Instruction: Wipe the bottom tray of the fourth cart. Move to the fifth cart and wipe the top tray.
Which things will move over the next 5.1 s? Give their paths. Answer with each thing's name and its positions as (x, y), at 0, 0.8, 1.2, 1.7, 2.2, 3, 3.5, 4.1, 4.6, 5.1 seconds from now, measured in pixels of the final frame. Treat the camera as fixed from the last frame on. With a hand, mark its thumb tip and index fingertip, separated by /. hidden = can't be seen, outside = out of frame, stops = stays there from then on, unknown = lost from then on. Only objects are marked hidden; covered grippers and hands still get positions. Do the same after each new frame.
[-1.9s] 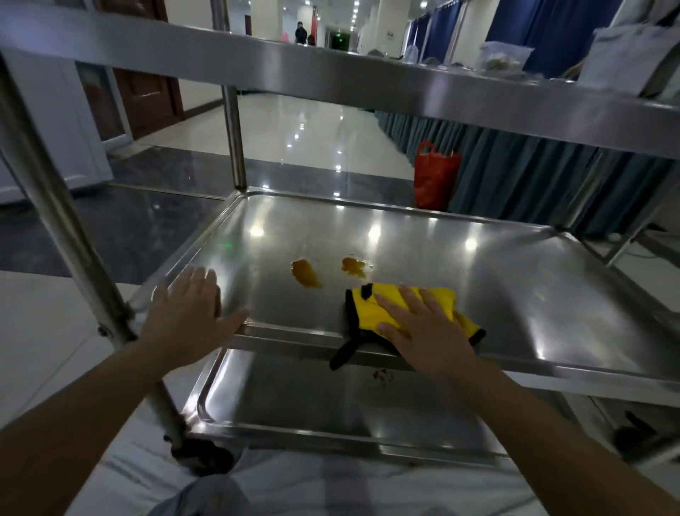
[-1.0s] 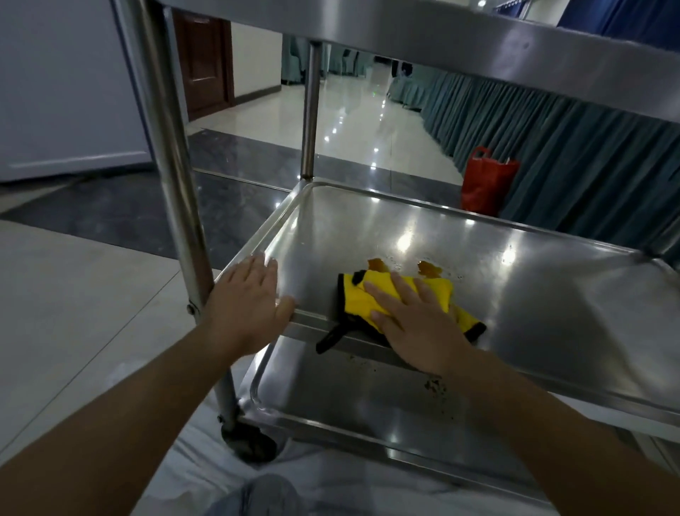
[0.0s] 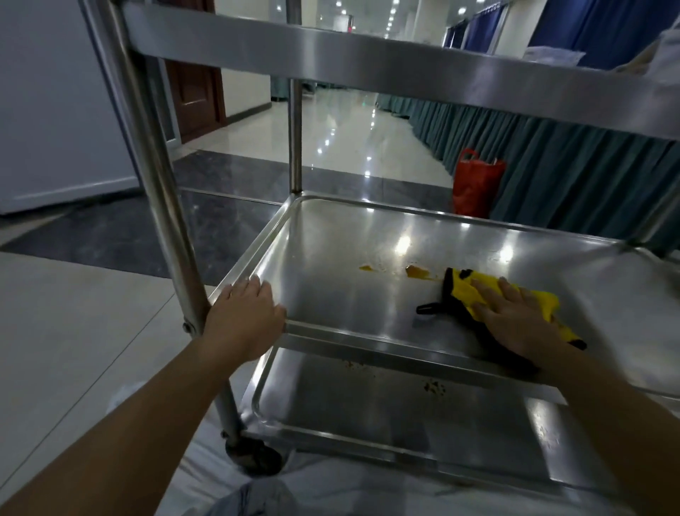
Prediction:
yellow cloth with black trim: (501, 305) (481, 298) (637, 339) outside (659, 387) hidden hidden outside outside outside
left hand: (278, 304)/(266, 293) (325, 293)/(312, 281) (421, 313)/(393, 316) (523, 338)/(496, 313) (543, 354)/(505, 345) unknown
right hand: (473, 301)/(473, 277) (453, 299)/(454, 272) (589, 324)/(602, 303) outside outside/(625, 356) unknown

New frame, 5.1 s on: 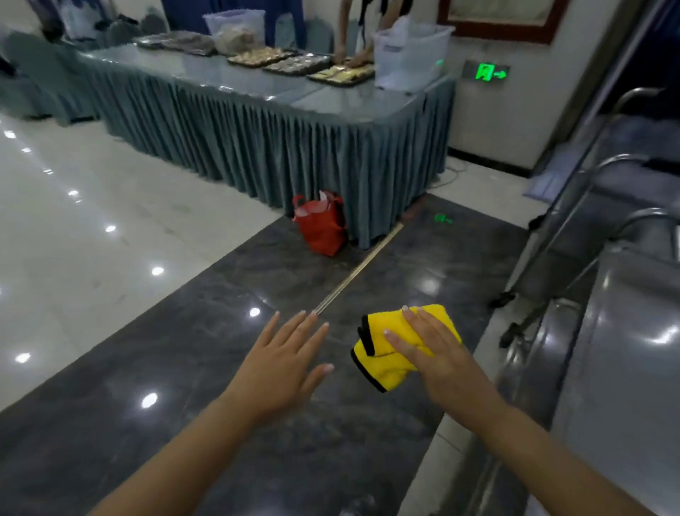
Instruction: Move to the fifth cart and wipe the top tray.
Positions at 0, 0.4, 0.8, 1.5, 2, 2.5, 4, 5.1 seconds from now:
yellow cloth with black trim: (404, 344) (452, 282) (496, 285) (542, 306) (521, 347) (536, 418) (568, 450) outside
left hand: (332, 365)/(327, 324) (377, 253)/(389, 236) (438, 228)/(457, 225) (527, 267)/(552, 273) (533, 297)/(556, 308) (544, 390)/(567, 397) (549, 412)/(577, 415) (544, 408)/(574, 417)
right hand: (435, 360)/(392, 324) (474, 310)/(449, 261) (484, 312)/(496, 263) (532, 324)/(555, 289) (510, 356)/(545, 345) (529, 409)/(553, 412) (559, 435)/(585, 442) outside

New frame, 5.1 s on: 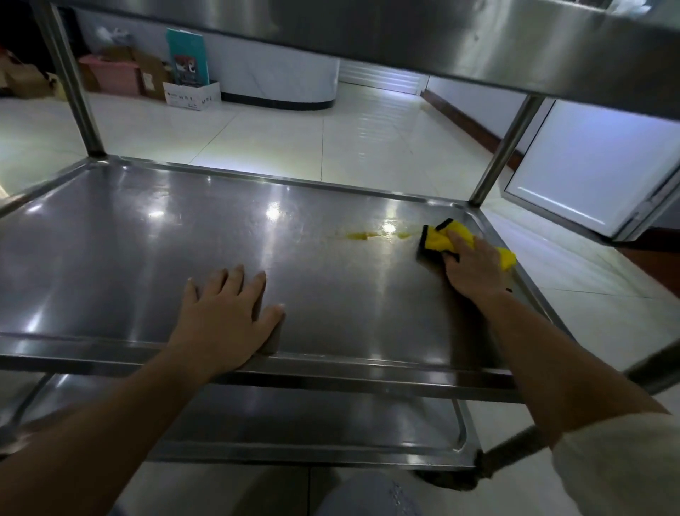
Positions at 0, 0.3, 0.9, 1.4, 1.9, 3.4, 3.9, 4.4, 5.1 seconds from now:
yellow cloth with black trim: (465, 246) (400, 224) (475, 266) (379, 300) (206, 258) (81, 251) (154, 189) (127, 220) (301, 292)
left hand: (277, 304)/(261, 266) (284, 303)/(266, 267) (282, 308)/(263, 278) (237, 311)/(235, 301) (168, 301)/(158, 292) (12, 287)/outside (7, 285)/outside (29, 283)/(28, 277) (205, 321)/(198, 317)
right hand: (447, 254)/(452, 231) (382, 223)/(382, 211) (460, 267)/(463, 247) (368, 319)/(364, 278) (178, 269)/(180, 237) (68, 273)/(47, 243) (134, 202)/(137, 180) (112, 240)/(101, 212) (270, 319)/(278, 276)

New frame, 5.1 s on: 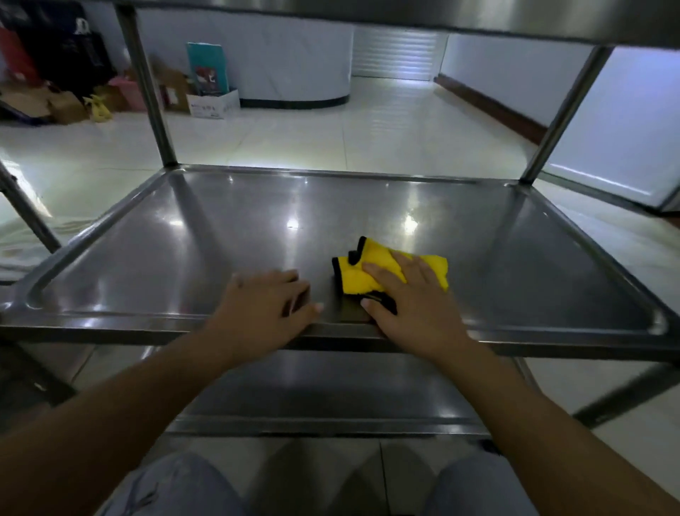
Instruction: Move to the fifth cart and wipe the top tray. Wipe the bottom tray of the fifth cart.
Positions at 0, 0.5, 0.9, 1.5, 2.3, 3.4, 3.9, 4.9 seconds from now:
yellow cloth with black trim: (390, 273) (544, 262) (495, 294) (430, 404) (456, 365) (356, 361) (257, 347) (333, 321)
left hand: (320, 301)/(299, 302) (398, 328)/(361, 277) (405, 310)/(365, 278) (334, 398)/(329, 363) (341, 393)/(325, 366) (280, 392)/(229, 359) (265, 395)/(201, 372) (276, 388)/(214, 370)
right hand: (364, 299)/(365, 260) (525, 273)/(531, 247) (497, 308)/(473, 273) (431, 417)/(414, 386) (436, 368)/(445, 350) (357, 378)/(346, 357) (245, 361)/(239, 342) (320, 337)/(324, 317)

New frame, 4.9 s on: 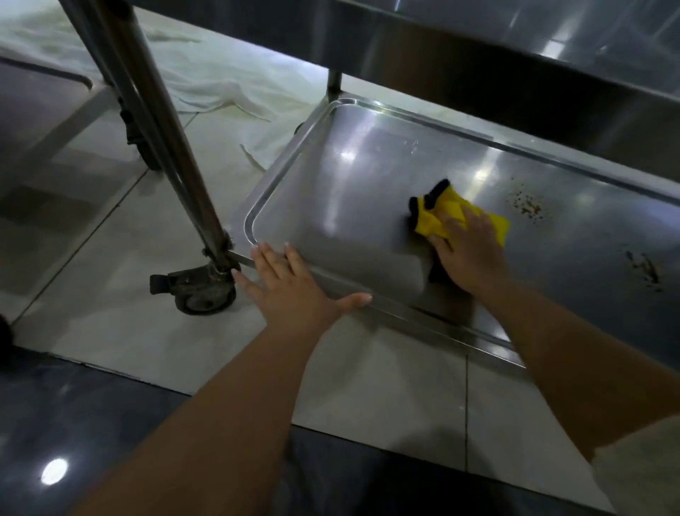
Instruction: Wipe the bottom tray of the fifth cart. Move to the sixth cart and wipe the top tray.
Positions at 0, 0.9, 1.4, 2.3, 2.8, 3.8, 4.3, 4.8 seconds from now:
yellow cloth with black trim: (457, 218) (673, 369) (643, 360) hidden hidden hidden hidden hidden
left hand: (372, 290)/(283, 242) (558, 349)/(516, 280) (531, 352)/(486, 285) unknown
right hand: (432, 236)/(441, 210) (642, 405)/(652, 360) (604, 408)/(615, 349) unknown

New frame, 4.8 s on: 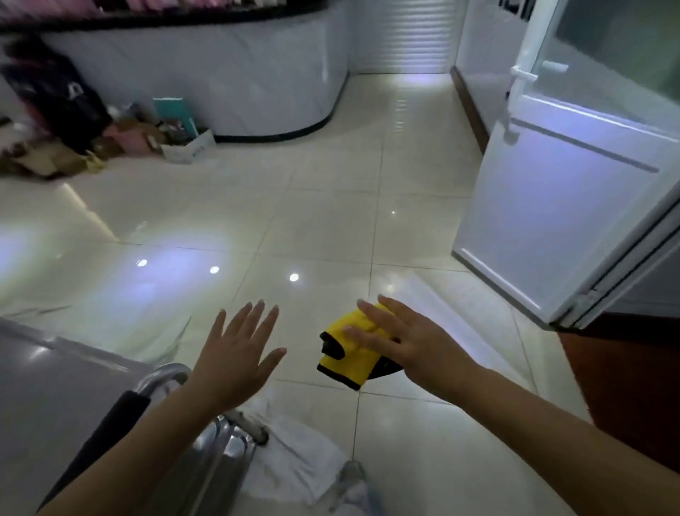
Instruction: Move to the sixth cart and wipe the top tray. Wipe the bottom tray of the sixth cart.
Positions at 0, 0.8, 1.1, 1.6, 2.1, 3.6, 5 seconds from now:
yellow cloth with black trim: (359, 346) (239, 194) (198, 189) (90, 222) (43, 256) (118, 351) (147, 407)
left hand: (277, 349)/(272, 299) (206, 213)/(182, 216) (172, 226)/(143, 231) (82, 245)/(64, 274) (91, 280)/(56, 295) (144, 354)/(130, 374) (178, 414)/(173, 433)
right hand: (397, 352)/(351, 328) (251, 182)/(231, 189) (207, 177)/(189, 185) (100, 216)/(70, 219) (42, 248)/(24, 259) (109, 344)/(109, 357) (154, 395)/(147, 409)

